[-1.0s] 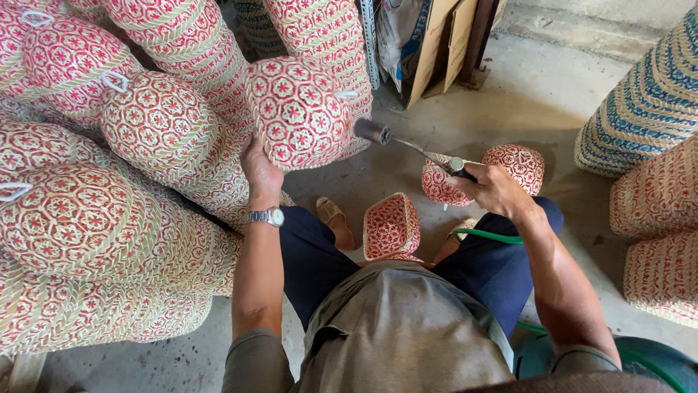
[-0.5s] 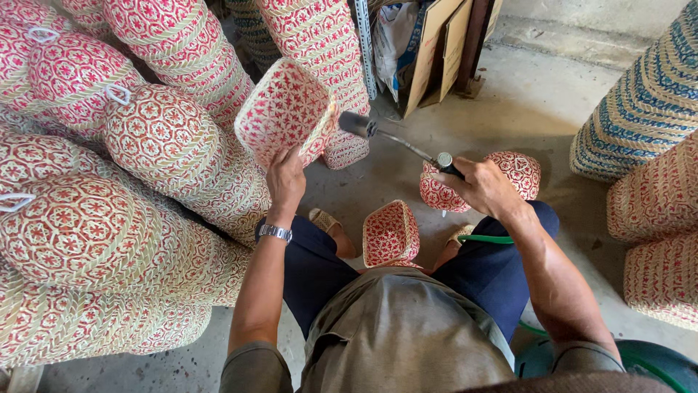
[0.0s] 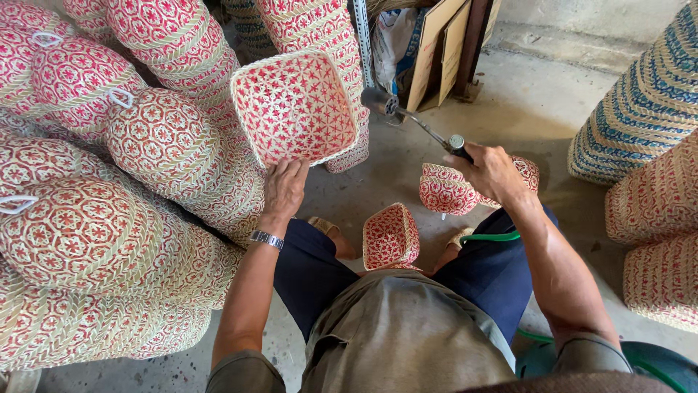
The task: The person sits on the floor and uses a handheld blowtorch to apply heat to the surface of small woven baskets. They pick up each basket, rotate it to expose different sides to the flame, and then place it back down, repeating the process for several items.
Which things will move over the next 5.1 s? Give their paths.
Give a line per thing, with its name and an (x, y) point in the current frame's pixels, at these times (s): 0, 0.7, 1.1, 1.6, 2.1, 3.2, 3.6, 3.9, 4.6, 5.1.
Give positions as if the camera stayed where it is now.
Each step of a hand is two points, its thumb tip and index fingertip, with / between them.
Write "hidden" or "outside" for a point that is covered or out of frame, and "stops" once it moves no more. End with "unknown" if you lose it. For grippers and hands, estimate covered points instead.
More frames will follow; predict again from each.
red and cream square woven basket: (294, 109) (355, 138) (384, 165) (392, 218) (339, 157) (301, 140) (301, 142) (317, 144) (327, 152) (339, 151)
handheld blowtorch with green hose: (425, 128) (438, 112) (469, 128) (447, 134) (369, 173) (353, 184) (377, 159) (370, 172) (395, 150) (431, 133)
left hand: (298, 172)/(305, 158) (364, 197)/(368, 187) (405, 227)/(404, 207) (352, 211)/(345, 215) (317, 193)/(316, 186) (297, 186)/(280, 183) (304, 189)/(288, 187) (311, 184)/(299, 183) (299, 176)/(293, 170) (334, 190)/(335, 185)
right hand: (448, 160)/(465, 159) (418, 161)/(436, 167) (442, 173)/(451, 181) (435, 184)/(448, 186) (397, 200)/(408, 196) (378, 204)/(391, 199) (398, 191)/(411, 188) (393, 197)/(405, 193) (413, 186)/(425, 186) (417, 178)/(431, 189)

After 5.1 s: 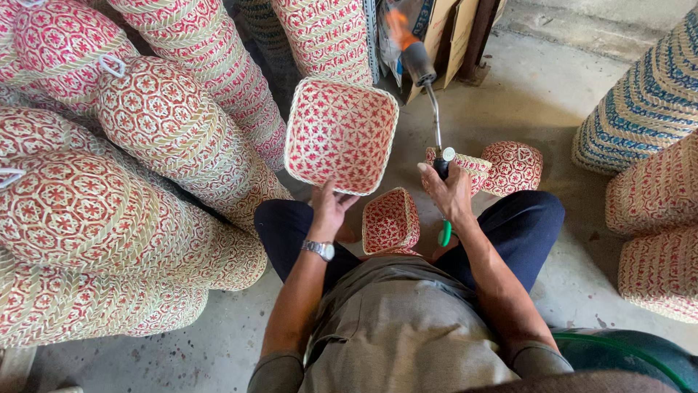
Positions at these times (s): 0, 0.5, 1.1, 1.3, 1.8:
red and cream square woven basket: (340, 136) (383, 153) (369, 162) (359, 156) (374, 137)
handheld blowtorch with green hose: (436, 120) (439, 98) (401, 141) (384, 163) (448, 111)
left hand: (334, 177)/(335, 172) (332, 186)/(325, 184) (335, 182)/(328, 172) (329, 176)/(319, 164) (358, 180)/(340, 165)
right hand: (420, 167)/(434, 178) (430, 153)/(444, 154) (423, 179)/(433, 174) (415, 193)/(420, 176) (427, 147)/(432, 148)

